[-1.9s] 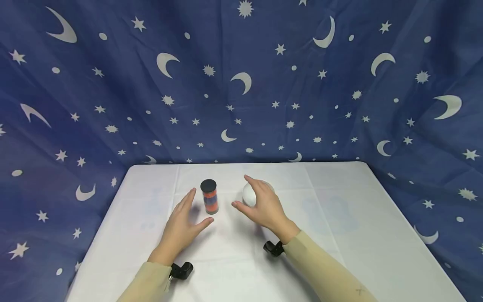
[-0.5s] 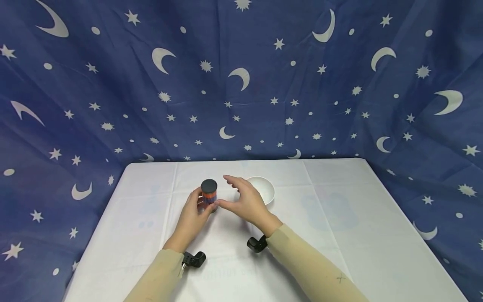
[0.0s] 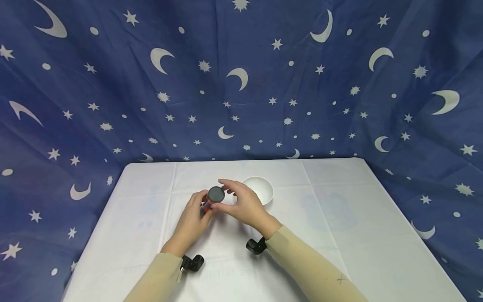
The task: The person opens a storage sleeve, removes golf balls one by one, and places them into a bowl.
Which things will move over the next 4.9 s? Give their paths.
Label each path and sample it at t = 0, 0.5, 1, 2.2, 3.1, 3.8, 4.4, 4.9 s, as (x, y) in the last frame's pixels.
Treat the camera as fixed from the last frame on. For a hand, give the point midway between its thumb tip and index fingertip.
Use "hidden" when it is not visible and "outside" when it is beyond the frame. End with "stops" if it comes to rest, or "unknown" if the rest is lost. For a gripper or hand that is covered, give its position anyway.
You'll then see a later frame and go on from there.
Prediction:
clear plastic tube: (211, 204) (206, 204) (206, 207) (207, 216) (206, 213) stops
black round cap: (216, 195) (220, 199) (222, 200) (226, 216) (226, 209) stops
orange golf ball: (210, 197) (211, 200) (213, 202) (217, 216) (217, 211) stops
blue golf ball: (210, 205) (205, 206) (204, 207) (208, 217) (206, 214) (210, 213) stops
left hand: (212, 200) (208, 203) (210, 205) (211, 215) (209, 212) stops
right hand: (215, 193) (213, 200) (216, 201) (225, 222) (224, 211) (229, 215) (226, 208) (227, 210)

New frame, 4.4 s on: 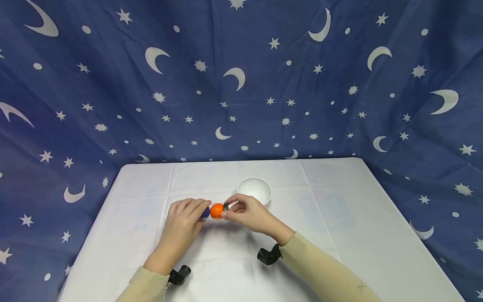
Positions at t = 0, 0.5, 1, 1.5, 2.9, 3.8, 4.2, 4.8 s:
clear plastic tube: (205, 212) (206, 213) (207, 214) (199, 212) (185, 214) (186, 216) (188, 219) (200, 218)
black round cap: (226, 209) (226, 210) (228, 212) (237, 202) (228, 220) (231, 224) stops
orange golf ball: (217, 211) (217, 211) (219, 213) (211, 211) (196, 212) (197, 215) (200, 217) (212, 217)
blue golf ball: (205, 212) (207, 214) (207, 214) (197, 213) (183, 214) (184, 217) (186, 219) (198, 219)
left hand: (208, 211) (209, 213) (211, 214) (201, 212) (189, 214) (189, 216) (192, 218) (204, 218)
right hand: (223, 210) (224, 211) (228, 216) (236, 205) (227, 221) (230, 225) (231, 224) (234, 212)

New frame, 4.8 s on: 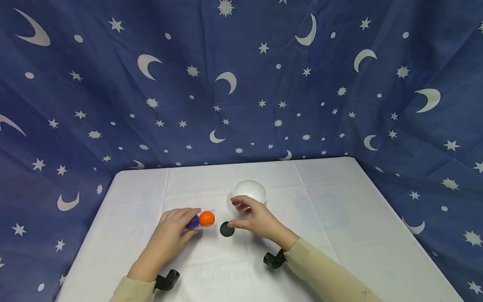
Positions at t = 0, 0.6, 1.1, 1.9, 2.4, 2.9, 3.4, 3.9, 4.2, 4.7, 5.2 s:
clear plastic tube: (195, 221) (203, 220) (204, 220) (204, 217) (206, 216) (206, 215) (205, 216) (204, 217) (204, 217) stops
orange golf ball: (207, 219) (215, 218) (216, 218) (216, 217) (229, 217) (231, 215) (237, 208) (247, 190) (245, 189) (241, 193) (240, 194)
blue golf ball: (193, 221) (201, 220) (203, 220) (203, 218) (213, 216) (214, 215) (212, 215) (212, 216) (211, 216) stops
right hand: (228, 213) (223, 219) (222, 220) (222, 219) (226, 218) (228, 217) (234, 210) (245, 191) (242, 190) (239, 194) (238, 193)

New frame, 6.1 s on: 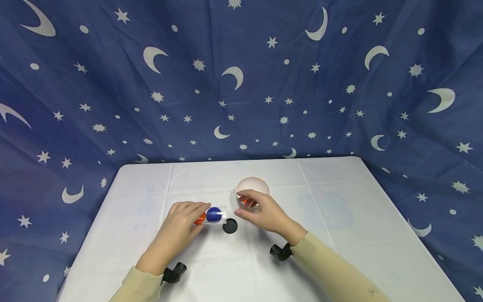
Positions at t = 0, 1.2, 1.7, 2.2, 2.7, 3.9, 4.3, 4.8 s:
blue golf ball: (214, 215) (213, 215) (214, 215) (212, 214) (221, 215) (234, 209) (244, 197) (249, 189)
right hand: (235, 204) (224, 217) (224, 217) (221, 216) (222, 217) (232, 211) (242, 199) (247, 190)

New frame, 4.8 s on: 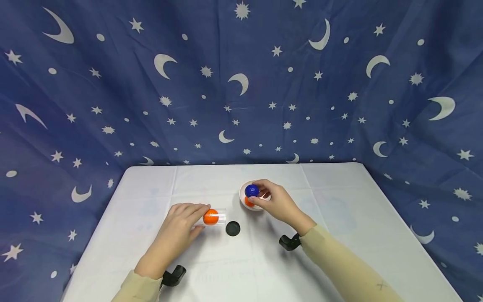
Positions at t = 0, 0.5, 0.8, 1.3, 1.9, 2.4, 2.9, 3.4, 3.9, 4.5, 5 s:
right hand: (250, 193) (251, 187) (253, 186) (254, 186) (252, 186) (251, 187) (252, 187) (251, 187) (247, 189) (235, 209) (228, 217)

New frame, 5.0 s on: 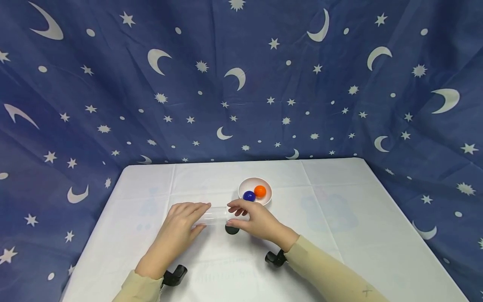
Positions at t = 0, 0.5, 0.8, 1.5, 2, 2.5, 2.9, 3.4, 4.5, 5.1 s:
orange golf ball: hidden hidden hidden (222, 215) (225, 217) (224, 217) (226, 217) (236, 205) (253, 183) (250, 184)
right hand: (227, 216) (225, 217) (225, 217) (224, 218) (224, 218) (224, 218) (224, 219) (233, 206) (251, 182) (248, 185)

